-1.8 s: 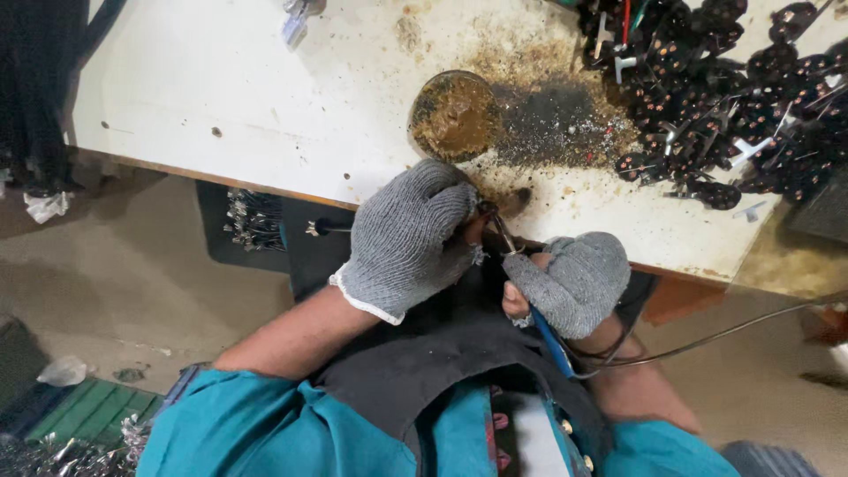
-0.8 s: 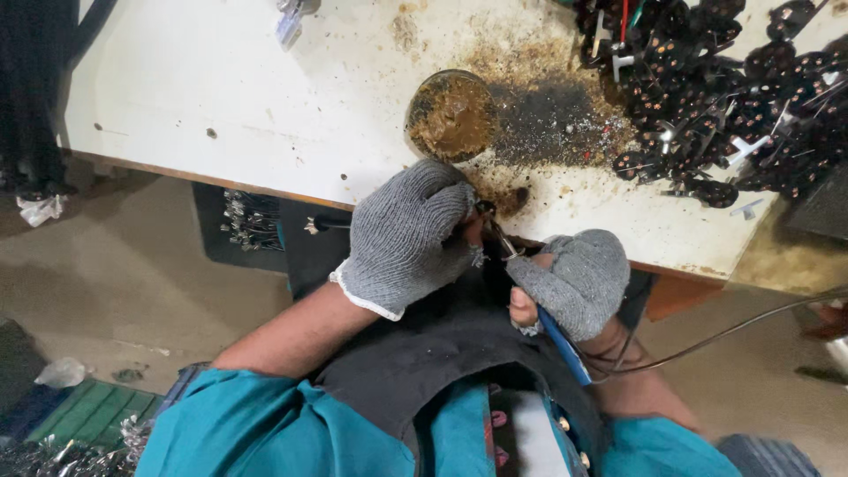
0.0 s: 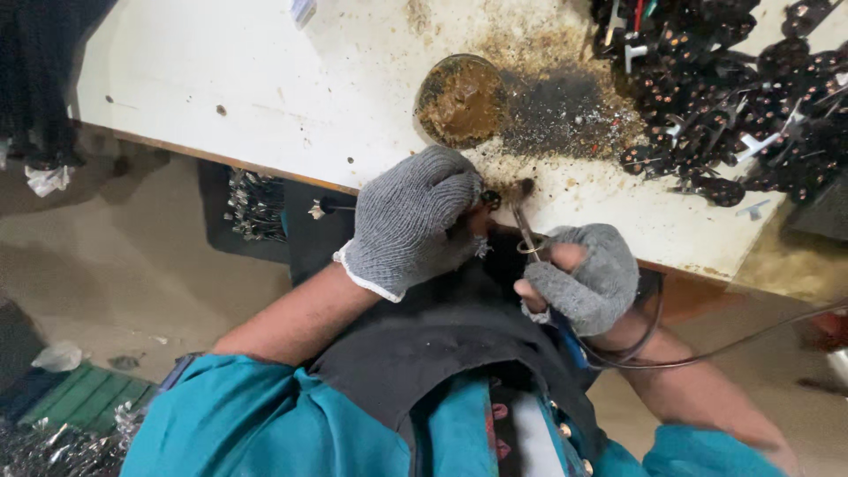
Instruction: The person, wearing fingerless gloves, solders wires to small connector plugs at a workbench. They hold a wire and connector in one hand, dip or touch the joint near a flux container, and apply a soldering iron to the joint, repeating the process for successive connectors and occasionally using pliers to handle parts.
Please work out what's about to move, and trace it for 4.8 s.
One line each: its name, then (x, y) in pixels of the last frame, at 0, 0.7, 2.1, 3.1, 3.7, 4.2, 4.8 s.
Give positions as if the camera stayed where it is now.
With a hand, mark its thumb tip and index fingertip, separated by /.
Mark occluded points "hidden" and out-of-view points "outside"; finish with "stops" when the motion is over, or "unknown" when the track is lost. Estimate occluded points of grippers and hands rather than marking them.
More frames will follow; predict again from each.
blue-handled soldering iron: (549, 289) (683, 215) (617, 239) (639, 240) (619, 239) (588, 267) (586, 223)
black cable with coloured wires: (400, 215) (403, 214) (384, 252) (454, 227) (447, 223) (431, 241) hidden
round black plug connector: (490, 200) (490, 199) (452, 231) (544, 206) (535, 218) (504, 234) hidden
left hand: (479, 218)/(474, 195) (479, 213)/(470, 200) (388, 267)/(391, 246) (488, 236)/(515, 200) (507, 213)/(523, 171) (492, 260)/(492, 226) (133, 46)/(76, 12)
right hand: (525, 274)/(542, 288) (632, 177)/(649, 173) (572, 196)/(578, 187) (561, 230)/(580, 218) (547, 223)/(583, 207) (519, 244)/(524, 235) (516, 191)/(539, 181)

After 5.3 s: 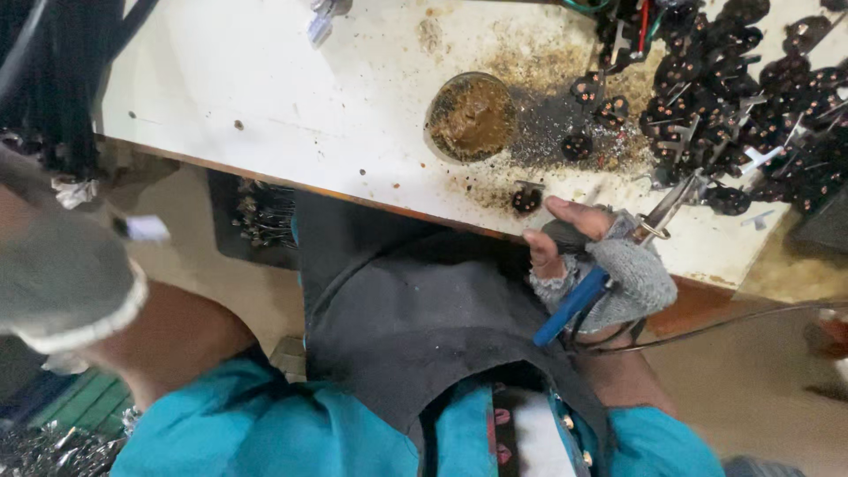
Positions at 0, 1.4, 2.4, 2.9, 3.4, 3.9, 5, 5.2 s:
blue-handled soldering iron: (615, 261) (601, 284) (615, 266) (608, 266) (618, 263) (583, 245) (552, 300) (551, 299)
black cable with coloured wires: hidden (433, 271) (430, 250) (419, 248) (376, 225) (372, 175) (408, 222) (408, 221)
round black plug connector: (526, 199) (526, 199) (526, 199) (526, 199) (526, 199) (521, 198) (505, 199) (504, 198)
right hand: (532, 222)/(559, 198) (518, 284)/(538, 259) (510, 250)/(505, 244) (528, 262)/(545, 252) (537, 234)/(553, 236) (520, 218)/(543, 214) (519, 287)/(529, 273) (520, 286)/(531, 268)

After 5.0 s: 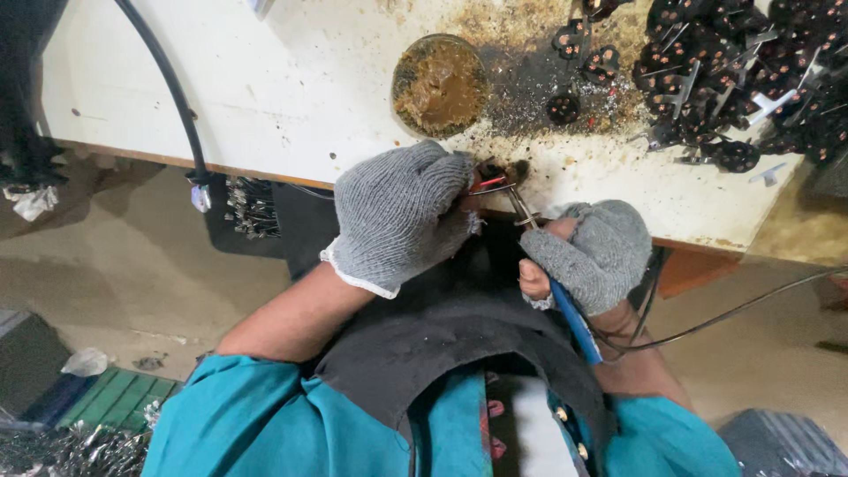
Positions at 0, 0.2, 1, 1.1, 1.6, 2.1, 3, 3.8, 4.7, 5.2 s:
blue-handled soldering iron: (550, 276) (548, 275) (539, 268) (556, 270) (557, 273) (539, 272) (605, 247) (632, 230) (605, 223) (596, 244)
black cable with coloured wires: (391, 205) (390, 205) (391, 203) (392, 203) (392, 203) (395, 203) (394, 201) (396, 201) (404, 226) (407, 229)
round black plug connector: (492, 174) (491, 172) (492, 171) (493, 171) (492, 171) (494, 174) (493, 172) (494, 173) (508, 189) (480, 173)
left hand: (471, 213)/(457, 189) (474, 213)/(458, 190) (474, 206)/(460, 184) (473, 208)/(460, 181) (474, 210)/(463, 179) (472, 207)/(464, 178) (480, 200)/(466, 178) (478, 203)/(462, 181) (476, 240)/(481, 198) (472, 251)/(464, 233)
right hand: (514, 264)/(524, 249) (516, 263)/(526, 244) (509, 252)/(524, 241) (517, 258)/(530, 237) (522, 263)/(532, 239) (509, 265)/(518, 253) (545, 239)/(555, 222) (540, 193)/(574, 176) (497, 235)/(523, 205) (506, 244)/(522, 233)

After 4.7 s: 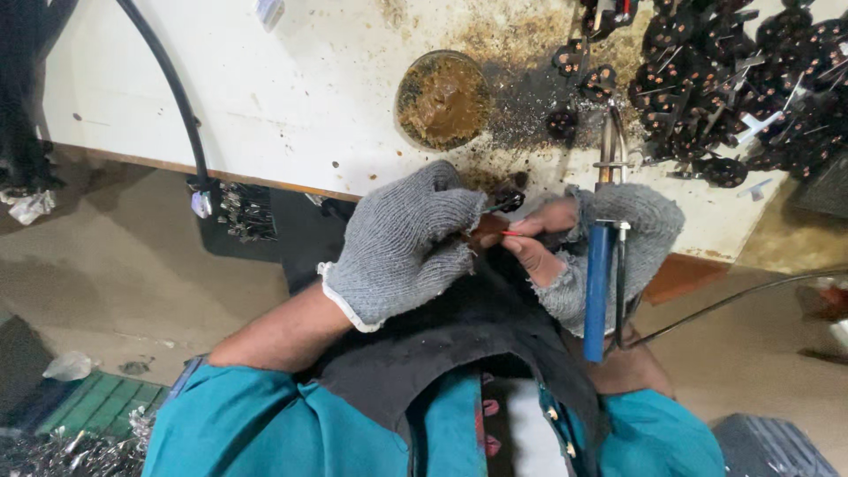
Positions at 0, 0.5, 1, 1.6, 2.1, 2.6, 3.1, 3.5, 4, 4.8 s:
blue-handled soldering iron: (600, 233) (592, 253) (618, 241) (584, 260) (546, 227) (549, 230) (547, 233) (546, 285) (531, 282) (545, 288)
black cable with coloured wires: (404, 233) (406, 236) (333, 155) (405, 256) (393, 226) (399, 222) (399, 219) stops
round black plug connector: (507, 199) (479, 182) (365, 70) (489, 224) (484, 193) (482, 193) (484, 193) stops
left hand: (475, 248)/(481, 207) (470, 259)/(463, 241) (395, 140)/(368, 146) (464, 285)/(452, 269) (460, 238)/(452, 206) (460, 226)/(453, 192) (466, 208)/(463, 193) (474, 210)/(466, 193) (474, 208)/(468, 195) (479, 208)/(474, 193)
right hand: (495, 243)/(520, 214) (503, 251)/(519, 241) (542, 207)/(576, 210) (495, 243)/(520, 208) (502, 204)/(503, 192) (495, 212)/(508, 202) (495, 213)/(509, 205) (507, 285)/(523, 270) (509, 283)/(519, 281) (514, 287)/(525, 267)

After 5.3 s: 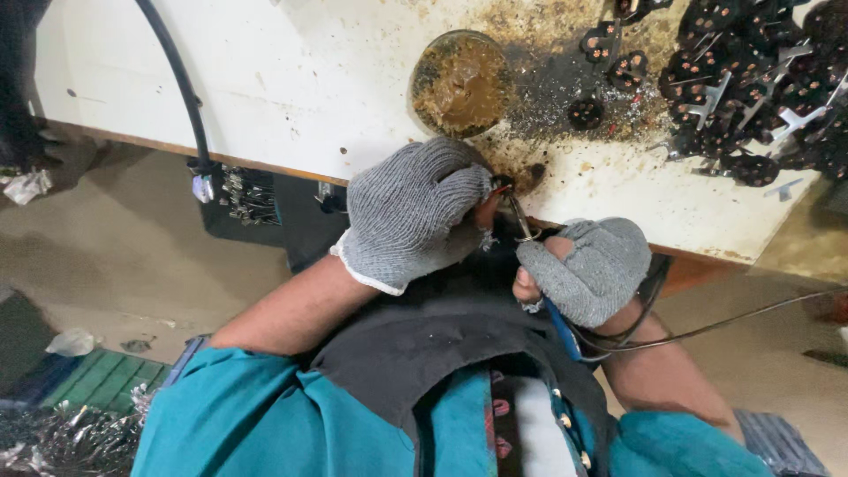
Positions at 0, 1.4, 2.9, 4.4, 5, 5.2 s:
blue-handled soldering iron: (541, 278) (665, 195) (603, 178) (571, 232) (612, 212) (607, 212)
round black plug connector: (584, 113) (584, 113) (548, 139) (544, 164) (542, 158) (537, 162)
left hand: (489, 199)/(484, 184) (489, 202)/(488, 180) (484, 209)/(483, 183) (477, 202)/(482, 180) (429, 114)/(394, 34) (594, 286)/(626, 240)
right hand: (515, 270)/(523, 261) (592, 167)/(653, 151) (552, 163)/(554, 160) (527, 204)/(517, 182) (584, 195)/(575, 177) (565, 179)/(554, 178)

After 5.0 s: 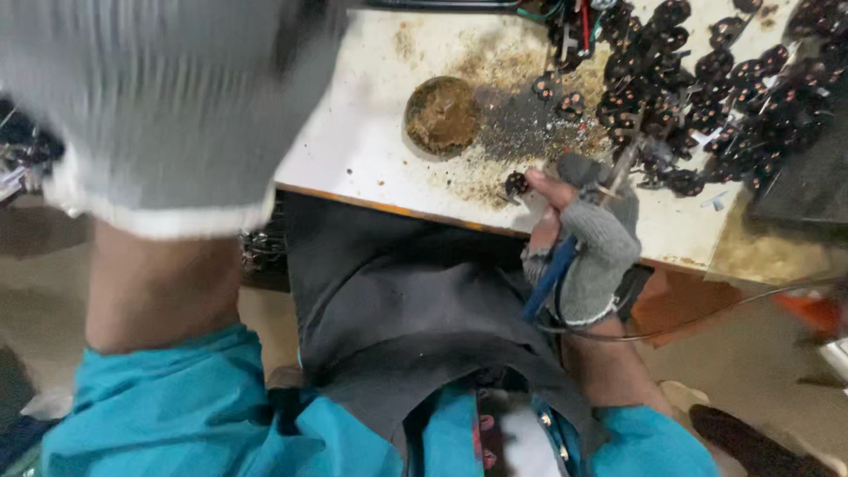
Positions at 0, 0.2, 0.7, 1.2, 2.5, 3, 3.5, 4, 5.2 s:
blue-handled soldering iron: (580, 228) (575, 227) (562, 226) (602, 252) (590, 264) (580, 261) (588, 229) (558, 231) (536, 292)
black cable with coloured wires: (223, 96) (223, 96) (207, 74) (416, 258) (413, 261) (408, 255) (349, 159) (347, 189) (405, 210)
round black plug connector: (517, 184) (513, 187) (502, 195) (499, 193) (499, 193) (499, 193) (499, 193) (495, 197) (485, 201)
left hand: (413, 111)/(389, 59) (547, 251)/(563, 206) (220, 110)/(186, 95) (401, 287)/(396, 260) (477, 264)/(465, 246) (468, 273)/(467, 254) (398, 154)/(377, 164) (401, 174)/(385, 184) (465, 235)/(463, 209)
right hand: (555, 214)/(546, 199) (539, 205)/(530, 204) (494, 207)/(515, 185) (511, 260)/(535, 241) (506, 274)/(513, 268) (502, 264)/(512, 256) (528, 202)/(539, 202) (495, 214)/(514, 202) (504, 284)/(513, 261)

